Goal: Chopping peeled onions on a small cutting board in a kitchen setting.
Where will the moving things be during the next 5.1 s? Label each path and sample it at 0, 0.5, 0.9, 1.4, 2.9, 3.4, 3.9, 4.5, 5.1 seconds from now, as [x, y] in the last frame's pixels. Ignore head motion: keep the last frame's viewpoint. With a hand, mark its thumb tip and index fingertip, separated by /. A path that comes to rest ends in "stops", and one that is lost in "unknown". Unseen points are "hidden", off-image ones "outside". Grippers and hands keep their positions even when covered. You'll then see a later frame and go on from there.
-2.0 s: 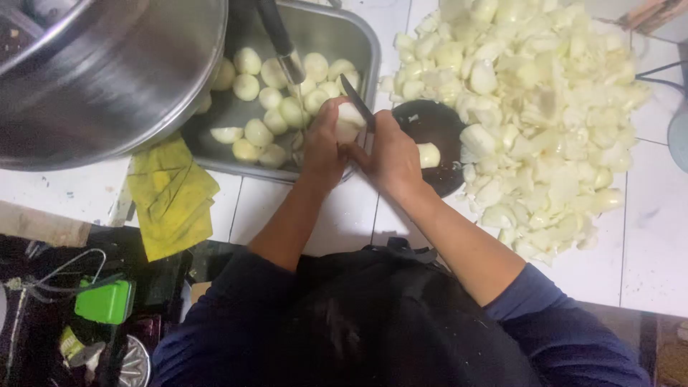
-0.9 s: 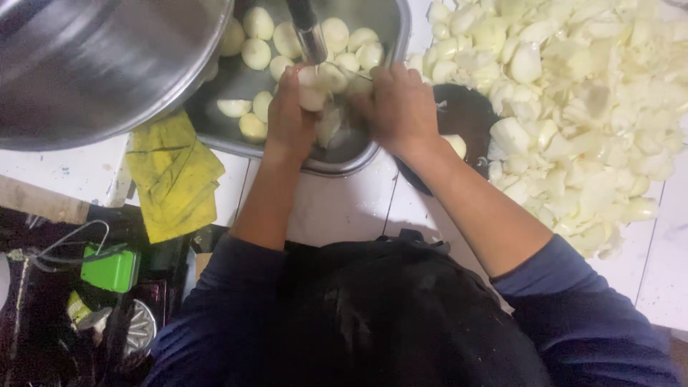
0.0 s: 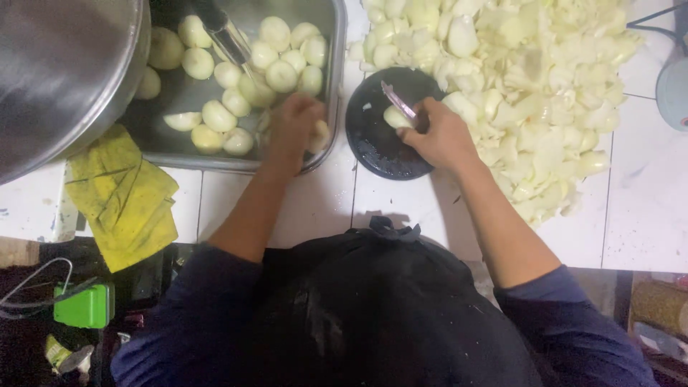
kitchen knife with dark blue handle: [402, 105] [385, 58] [353, 73] [336, 61] [303, 80] [290, 89] [308, 111] [359, 112] [409, 114]
peeled onion half: [317, 137] [327, 131] [311, 132] [294, 137] [265, 126] [275, 131] [272, 133] [239, 120] [313, 95]
peeled onion half: [398, 116] [349, 103] [332, 102] [310, 104] [280, 92] [289, 95] [284, 98] [265, 97] [325, 105]
left hand: [319, 108]/[320, 106] [345, 104]/[341, 88] [316, 94]/[329, 89] [300, 103]/[328, 82] [250, 80]/[278, 64] [265, 91]/[286, 65] [256, 93]/[278, 69] [242, 87]/[261, 82] [303, 78]/[319, 77]
right hand: [401, 133]/[419, 115] [384, 85]/[385, 100] [347, 101]/[340, 98] [338, 99]/[363, 93] [306, 107]/[323, 99] [288, 119]/[322, 109] [295, 121]/[321, 129] [337, 94]/[340, 86] [421, 114]/[425, 110]

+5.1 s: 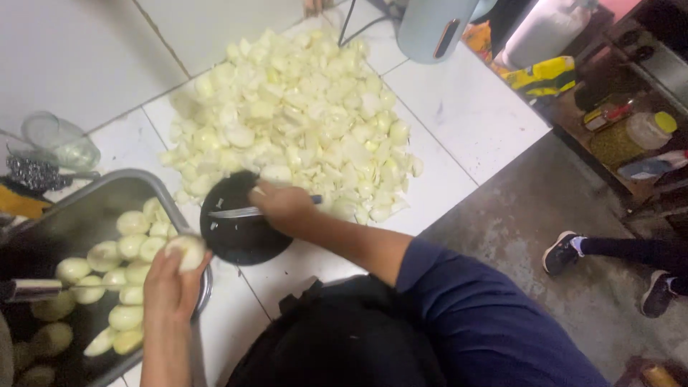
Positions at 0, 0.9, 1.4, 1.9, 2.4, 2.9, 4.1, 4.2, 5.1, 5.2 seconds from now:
kitchen knife with dark blue handle: [249, 212] [294, 196] [262, 234] [257, 236] [253, 236] [250, 232] [243, 227] [244, 224] [240, 223] [242, 231]
peeled onion half: [186, 253] [241, 229] [242, 229] [244, 230] [243, 228] [246, 225] [244, 219] stops
peeled onion half: [197, 251] [260, 203] stops
left hand: [167, 250]/[181, 238] [241, 238]/[227, 209] [243, 237]/[235, 223] [231, 230]/[232, 221] [232, 234]/[230, 227] [233, 235]/[234, 232] [232, 228]/[227, 223] [236, 230]/[230, 224] [230, 230]/[230, 224] [228, 229]/[227, 222]
right hand: [259, 204]/[257, 200] [298, 219]/[291, 189] [293, 259]/[267, 236] [286, 265]/[259, 237] [285, 266]/[258, 239] [283, 264]/[259, 236] [272, 260]/[250, 230] [274, 257]/[254, 230] [273, 255]/[248, 226] [274, 265]/[250, 240]

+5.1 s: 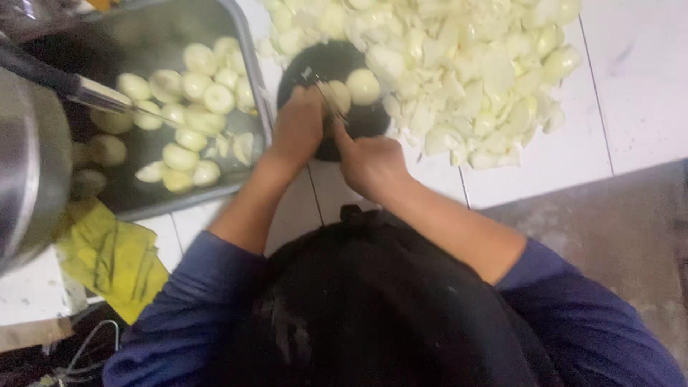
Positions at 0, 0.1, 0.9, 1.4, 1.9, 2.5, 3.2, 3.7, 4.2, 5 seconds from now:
kitchen knife with dark blue handle: [333, 109] [333, 119] [328, 113] [334, 116] [330, 121] [368, 105] [359, 114] [361, 99] [355, 108] [348, 101]
left hand: [318, 113]/[319, 106] [317, 111]/[317, 102] [317, 114]/[317, 107] [315, 116]/[316, 110] [313, 113]/[312, 103] [318, 96]/[326, 82] [311, 121]/[318, 56] [331, 116]/[314, 76] [336, 115]/[320, 79] [329, 99]/[323, 90]
right hand: [357, 158]/[340, 116] [356, 170]/[339, 133] [351, 156]/[336, 121] [351, 161]/[339, 119] [354, 171]/[337, 124] [379, 154]/[375, 104] [371, 159]/[369, 116] [378, 148]/[373, 104] [370, 160]/[364, 117] [366, 153]/[355, 108]

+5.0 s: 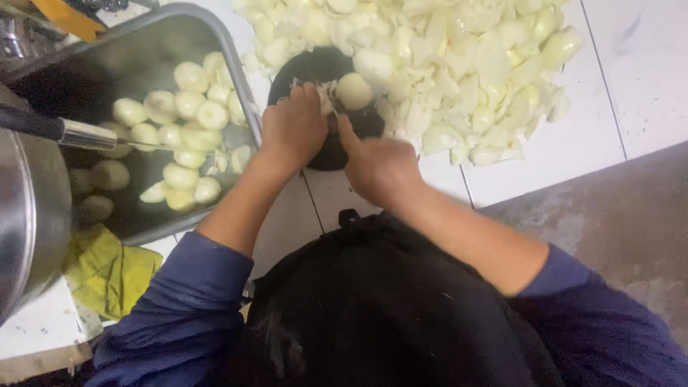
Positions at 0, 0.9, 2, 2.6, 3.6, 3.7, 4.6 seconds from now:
kitchen knife with dark blue handle: [335, 110] [328, 106] [333, 107] [329, 111] [326, 119] stops
right hand: [358, 161]/[344, 116] [349, 153]/[337, 109] [360, 167]/[350, 119] [354, 169]/[345, 122] [348, 167]/[333, 121] [349, 173]/[337, 122] [350, 176]/[338, 127]

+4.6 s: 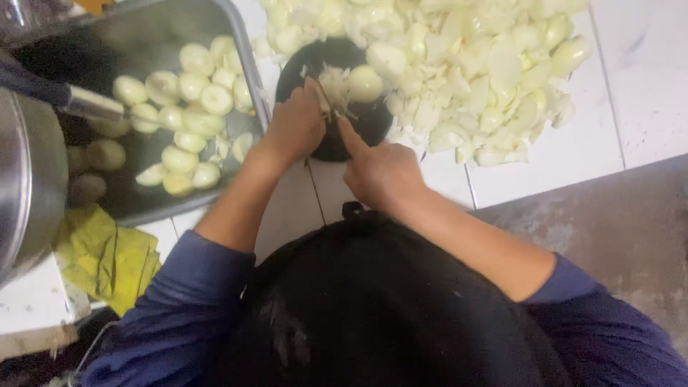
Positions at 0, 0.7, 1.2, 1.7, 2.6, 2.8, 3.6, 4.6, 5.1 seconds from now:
kitchen knife with dark blue handle: [330, 105] [329, 98] [328, 118] [424, 73] [325, 120] [356, 104] [342, 108] [332, 113] [326, 112]
peeled onion half: [332, 88] [323, 91] [324, 86] [325, 89] [326, 95] [350, 76] stops
peeled onion half: [364, 84] [364, 84] [364, 84] [365, 82] [288, 75] [316, 103] [325, 103] [322, 98] [320, 99]
left hand: [314, 104]/[309, 88] [302, 122]/[299, 73] [304, 107]/[304, 103] [355, 87]/[356, 71] [292, 97]/[278, 57] [311, 114]/[306, 87] [313, 103]/[320, 88] [311, 113]/[311, 98] [309, 110]/[308, 97]
right hand: [355, 166]/[346, 116] [354, 157]/[346, 111] [355, 169]/[339, 129] [424, 140]/[428, 99] [357, 169]/[333, 127] [365, 152]/[362, 108] [371, 151]/[357, 117] [363, 149]/[345, 119] [362, 155]/[341, 125]

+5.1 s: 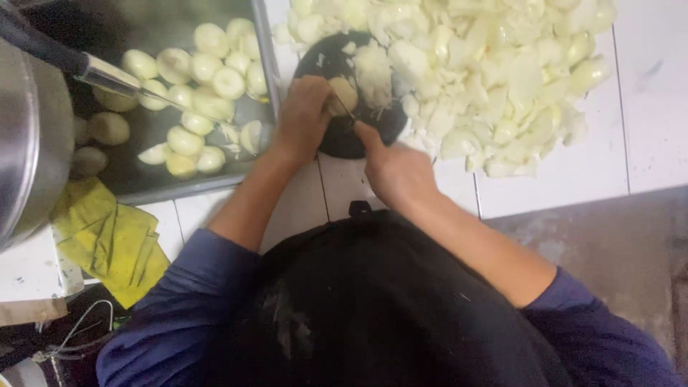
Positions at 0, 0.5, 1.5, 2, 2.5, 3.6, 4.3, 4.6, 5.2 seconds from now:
kitchen knife with dark blue handle: [346, 110] [347, 120] [382, 107] [362, 93] [363, 103] [348, 118] [340, 109] [359, 92] [402, 144]
peeled onion half: [341, 96] [345, 99] [342, 89] [349, 93] [349, 88] [348, 98] [347, 96] [348, 97] [356, 95]
left hand: [328, 106]/[329, 93] [327, 109]/[327, 96] [337, 104]/[331, 80] [335, 98]/[337, 91] [339, 88]/[338, 86] [330, 105]/[330, 99] [330, 107]/[331, 98] [328, 99]/[324, 85] [315, 124]/[291, 80]
right hand: [378, 155]/[359, 124] [373, 169]/[355, 133] [400, 166]/[403, 121] [382, 143]/[370, 100] [383, 162]/[376, 113] [373, 167]/[358, 126] [354, 157]/[349, 114] [378, 164]/[388, 110] [411, 168]/[413, 142]

